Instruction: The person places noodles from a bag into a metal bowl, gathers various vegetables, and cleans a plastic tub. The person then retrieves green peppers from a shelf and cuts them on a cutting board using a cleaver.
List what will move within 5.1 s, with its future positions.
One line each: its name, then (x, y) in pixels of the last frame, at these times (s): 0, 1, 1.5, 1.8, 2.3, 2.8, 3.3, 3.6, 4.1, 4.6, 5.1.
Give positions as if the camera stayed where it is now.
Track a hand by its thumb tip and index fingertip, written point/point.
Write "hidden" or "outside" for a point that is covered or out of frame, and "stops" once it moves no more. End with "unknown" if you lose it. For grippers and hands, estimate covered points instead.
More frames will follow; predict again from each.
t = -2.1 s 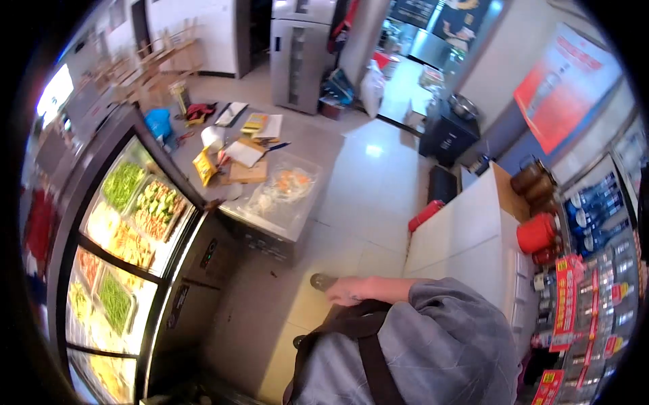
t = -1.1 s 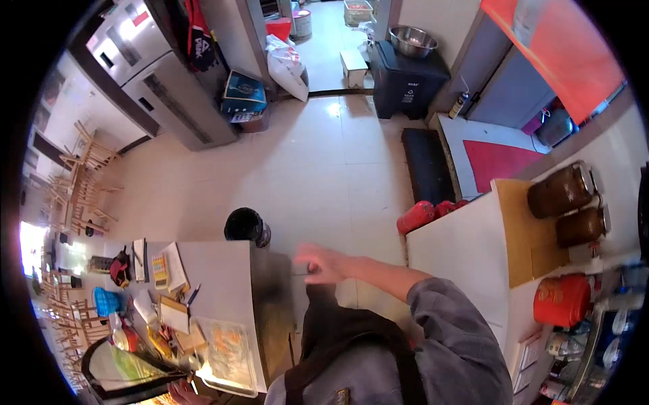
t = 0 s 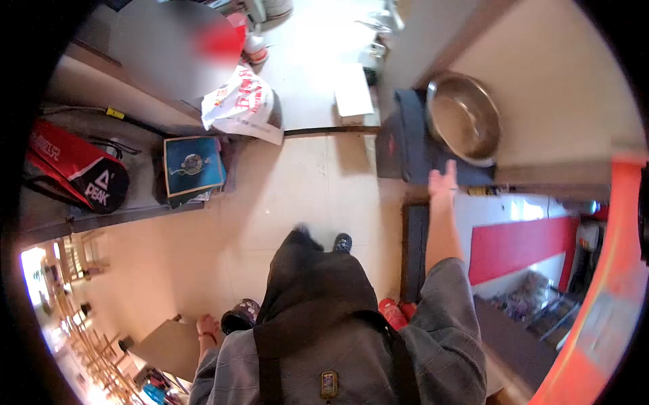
large steel mixing bowl: (463, 118) outside outside outside outside outside outside outside outside outside outside
left hand: (220, 322)/(218, 319) outside outside outside outside outside outside outside outside outside outside
right hand: (452, 164)/(445, 165) outside outside outside outside outside outside outside outside outside outside

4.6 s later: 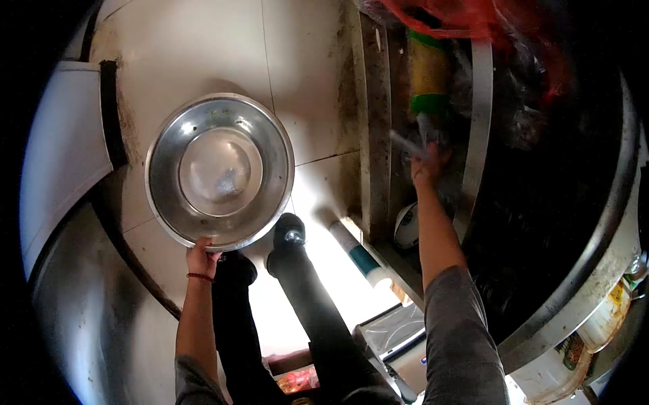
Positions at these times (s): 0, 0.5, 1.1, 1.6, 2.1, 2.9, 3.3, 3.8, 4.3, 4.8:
large steel mixing bowl: (220, 171) (215, 172) (207, 156) (198, 148) stops
small knotted plastic bag: (428, 145) (435, 83) (453, 79) (453, 79) (453, 79) (453, 79) (453, 79) hidden hidden hidden
translucent bag of noodles: hidden hidden (438, 166) (428, 171) (382, 207) (372, 212) (372, 236) (290, 213) (229, 226) (216, 237)
left hand: (206, 238)/(205, 231) (209, 234)/(206, 226) (194, 221)/(183, 213) (210, 257)/(207, 247) (330, 205)/(327, 199) (320, 225)/(329, 223) (332, 269)/(339, 258) (258, 290)/(247, 253) (218, 309)/(198, 266) (198, 316)/(182, 268)
right hand: (417, 152)/(438, 143) (439, 99)/(455, 92) (431, 178)/(447, 174) (402, 192)/(405, 190) (329, 284)/(324, 278) (363, 240)/(369, 230) (340, 263)/(339, 251) (277, 285)/(269, 268) (239, 303)/(231, 288) (238, 306)/(230, 295)

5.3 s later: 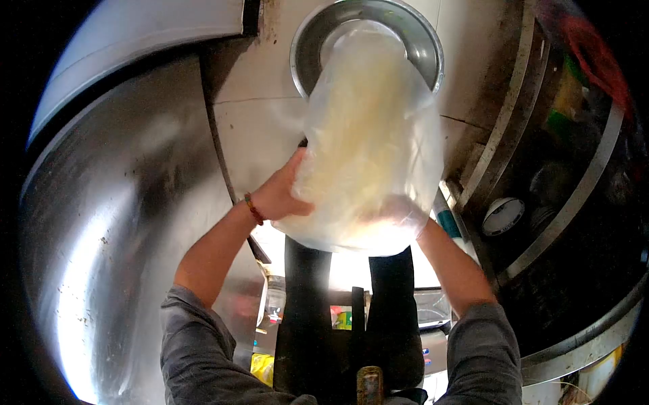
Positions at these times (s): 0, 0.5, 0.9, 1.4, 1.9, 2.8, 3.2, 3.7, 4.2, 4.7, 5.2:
large steel mixing bowl: (366, 35) (366, 35) (366, 35) (366, 35) (366, 35) (366, 35) (366, 35) (366, 35) (393, 54) (322, 76) (314, 102)
translucent bag of noodles: (367, 147) (363, 154) (341, 161) (294, 175) (283, 243) (285, 164) (400, 157) (513, 191) (529, 192) stops
bundle of pale dried noodles: hidden hidden (404, 198) (365, 98) (342, 108) (391, 53) (391, 53) (391, 53) (391, 67) (320, 78) (301, 105)
left hand: (311, 208)/(315, 152) (323, 230)/(328, 184) (270, 207)/(269, 164) (266, 250)/(269, 225) (256, 337)/(259, 315) (302, 283)/(300, 252) (366, 256)/(371, 223) (421, 197)/(411, 168) (376, 106)/(372, 106) (294, 145)/(294, 148) (285, 166)/(275, 160)
right hand: (364, 204)/(355, 193) (363, 230)/(355, 218) (406, 231)/(393, 193) (417, 96)/(408, 78) (375, 71)/(371, 66) (371, 177)/(374, 147) (394, 214)/(416, 181) (522, 192)/(541, 196) (538, 219)/(543, 218) (426, 133)/(431, 114) (437, 112)/(442, 109)

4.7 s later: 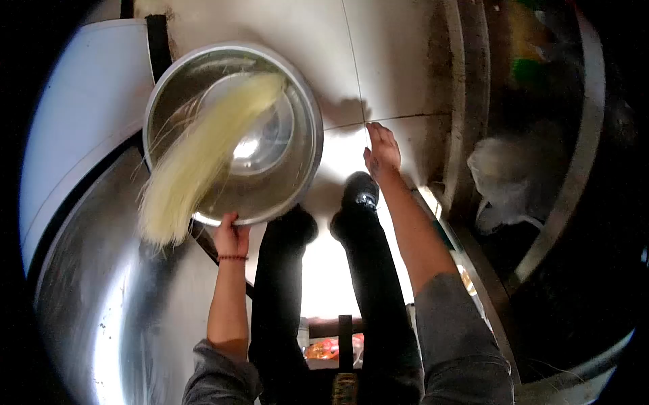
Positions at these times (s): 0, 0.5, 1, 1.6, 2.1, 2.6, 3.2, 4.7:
large steel mixing bowl: (233, 134) (239, 159) (226, 144) (216, 146) (218, 147) (201, 160) hidden hidden
bundle of pale dried noodles: (203, 152) (210, 178) (203, 160) (193, 163) (193, 169) (155, 196) hidden hidden
stray noodle strands: hidden (366, 127) (382, 164) (361, 99) (325, 169) (319, 196) hidden hidden
left hand: (230, 210)/(232, 212) (234, 230)/(226, 225) (225, 223)/(222, 221) (220, 218)/(217, 217) (222, 222)/(218, 217) (231, 237)/(227, 231) unknown
right hand: (371, 147)/(369, 124) (356, 125)/(359, 119) (377, 165)/(385, 166) (359, 96)/(361, 94) (320, 176)/(323, 169) (318, 194)/(319, 188) unknown

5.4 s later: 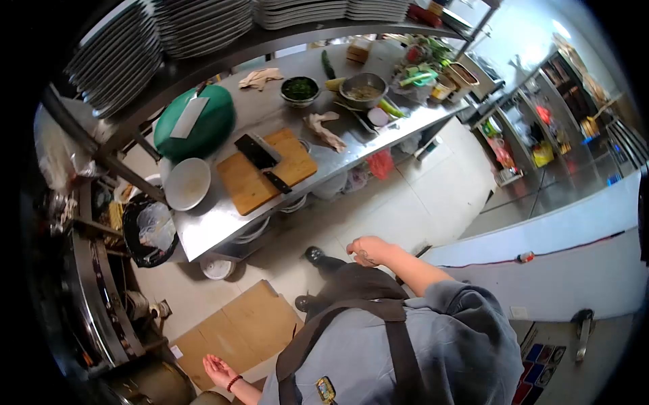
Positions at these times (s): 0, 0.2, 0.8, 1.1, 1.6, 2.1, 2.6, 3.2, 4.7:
small steel bowl of chopped scallions: (362, 90) (362, 90) (363, 89) (374, 84) (354, 122) (338, 140) (258, 107) (179, 144) (179, 144)
round green chopping board: (195, 122) (195, 122) (195, 122) (195, 122) (206, 140) (220, 130) (234, 122) stops
halved red onion: (378, 116) (378, 116) (378, 116) (378, 116) (378, 116) (378, 116) (378, 116) (378, 116) (381, 101)
smooth carrot chunk: hidden hidden hidden hidden (368, 96) (368, 96) hidden hidden (384, 96)
left hand: (204, 362)/(203, 357) (218, 318)/(217, 313) (312, 229)/(305, 226) (343, 184)/(336, 179) (194, 139)/(183, 144) (187, 137)/(182, 145) (222, 128)/(223, 130) (221, 229)/(223, 227) (384, 117)/(375, 99)
right hand: (358, 256)/(353, 252) (372, 244)/(365, 239) (380, 95)/(380, 102) (392, 98)/(394, 100) (382, 127)/(382, 133) (367, 140)/(368, 148) (286, 100)/(283, 101) (201, 147)/(201, 151) (387, 103)/(384, 91)

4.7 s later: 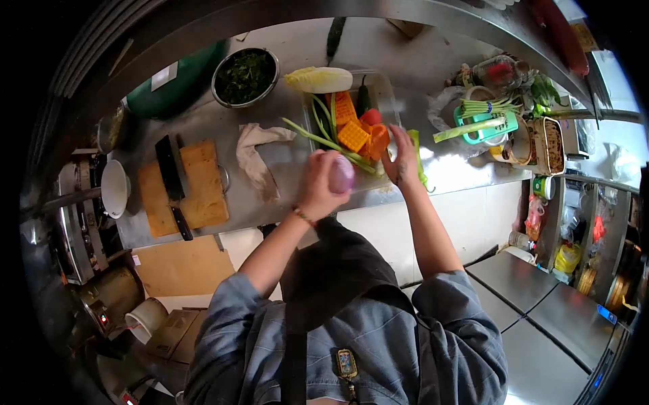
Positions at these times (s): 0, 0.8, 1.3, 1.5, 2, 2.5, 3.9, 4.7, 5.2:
halved red onion: (341, 175) (276, 154) stops
small napa cabbage: (319, 79) (319, 79) (319, 79) (331, 78) (271, 116) (269, 124) stops
smooth carrot chunk: (378, 141) (423, 127) (413, 116) (413, 116) (413, 116) (413, 116) hidden hidden hidden
short grated carrot chunk: (354, 136) (354, 136) (347, 139) (350, 136) (403, 98) (403, 85) hidden hidden hidden
long grated carrot: (343, 108) (343, 108) (343, 108) (343, 108) (343, 108) (341, 112) (432, 78) stops
long dark cucumber: hidden (323, 141) (323, 141) (323, 141) (323, 141) (323, 141) (416, 77) (399, 77) (399, 77)
short cut cucumber: (363, 98) (363, 98) (363, 98) (363, 98) (363, 98) (363, 98) (368, 94) (409, 71) (404, 102)
bunch of thin green stalks: (324, 134) (336, 144) (326, 110) (326, 110) (326, 110) (326, 110) (357, 72) (401, 96) (401, 96)
tomato piece: hidden hidden hidden hidden (378, 136) (378, 136) (378, 136) (378, 136) (364, 136)
left hand: (347, 190)/(343, 155) (321, 148)/(328, 141) (304, 103)/(303, 73) (319, 89)/(321, 66) (277, 124)/(273, 99) (333, 170)/(341, 142) (373, 106)/(358, 88) (320, 164)/(312, 142) (316, 170)/(308, 172)
right hand: (385, 149)/(391, 125) (430, 127)/(433, 127) (344, 154)/(360, 119) (350, 147)/(359, 122) (398, 105)/(410, 89) (343, 153)/(357, 129) (416, 110)/(418, 97) (407, 78)/(413, 79) (378, 153)/(364, 133)

